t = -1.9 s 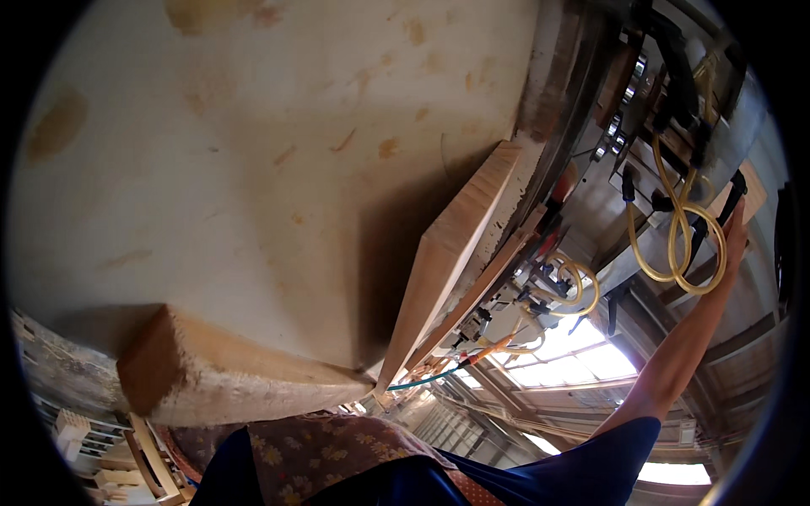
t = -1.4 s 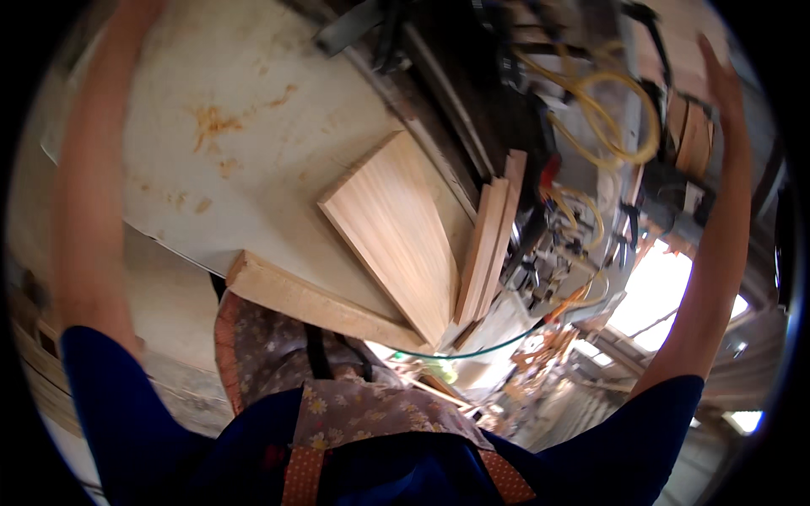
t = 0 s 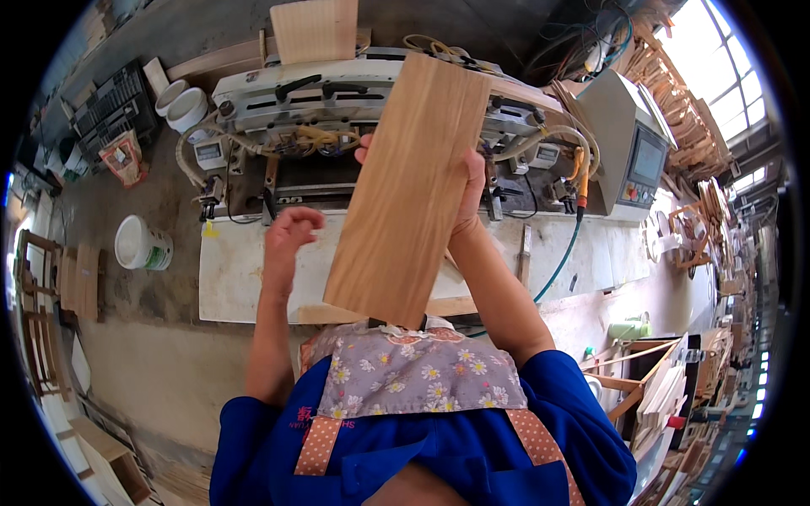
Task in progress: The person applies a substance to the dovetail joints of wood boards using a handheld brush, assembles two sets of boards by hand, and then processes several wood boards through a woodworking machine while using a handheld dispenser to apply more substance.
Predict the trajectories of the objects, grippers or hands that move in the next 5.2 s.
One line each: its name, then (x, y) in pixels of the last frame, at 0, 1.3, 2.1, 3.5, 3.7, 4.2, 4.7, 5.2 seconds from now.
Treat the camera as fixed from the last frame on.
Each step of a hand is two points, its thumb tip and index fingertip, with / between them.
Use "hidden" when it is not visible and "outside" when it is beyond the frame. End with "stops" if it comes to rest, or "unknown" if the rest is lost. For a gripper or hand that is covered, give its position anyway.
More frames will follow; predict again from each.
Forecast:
wide light wooden board: (408, 190) (498, 15) (483, 48) (483, 49) (481, 50) (481, 50) (484, 50) (477, 50)
narrow pinkish wooden strip: (521, 92) (521, 92) (521, 92) (488, 37) outside (476, 30) (463, 33) (457, 31)
left hand: (307, 223)/(314, 217) outside (487, 46)/(474, 49) outside outside (460, 26)/(456, 24) (466, 52)/(457, 49) (454, 50)/(446, 49)
right hand: (478, 148)/(391, 126) (559, 22)/(550, 11) (496, 66)/(496, 68) (516, 28)/(494, 37) (514, 28)/(491, 36) (515, 27)/(492, 37) (517, 27)/(494, 37) (602, 76)/(584, 74)

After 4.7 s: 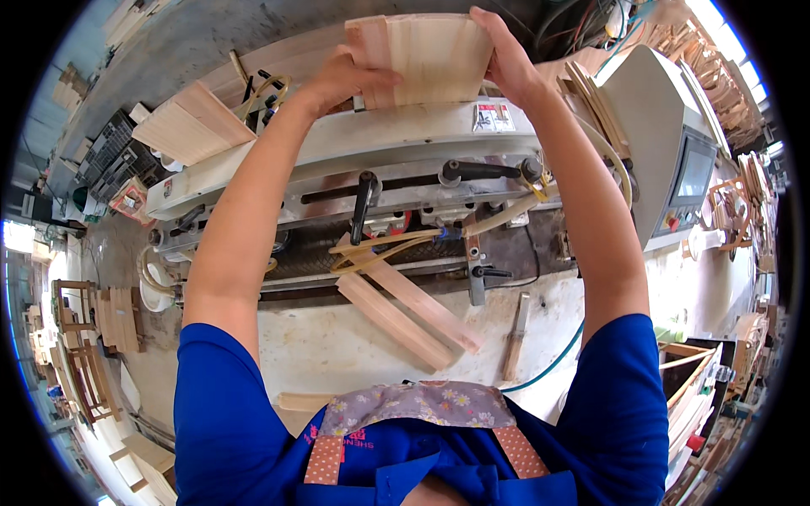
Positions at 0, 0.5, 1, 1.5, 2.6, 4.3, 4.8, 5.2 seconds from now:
wide light wooden board: (438, 58) (438, 63) (438, 63) (431, 62) (449, 66) (467, 79) stops
narrow pinkish wooden strip: (372, 61) (367, 55) (368, 58) (365, 58) (381, 79) (405, 90) stops
chisel with wooden handle: (515, 336) (515, 336) (515, 336) (515, 336) (604, 323) hidden hidden hidden
left hand: (400, 79)/(393, 71) (384, 77)/(380, 72) (386, 72)/(365, 56) (388, 77)/(372, 64) (368, 30)/outside outside outside outside
right hand: (475, 14)/(450, 33) (636, 85)/(606, 75) (587, 266)/(579, 269) (557, 326)/(562, 324) (601, 327)/(616, 321) unknown

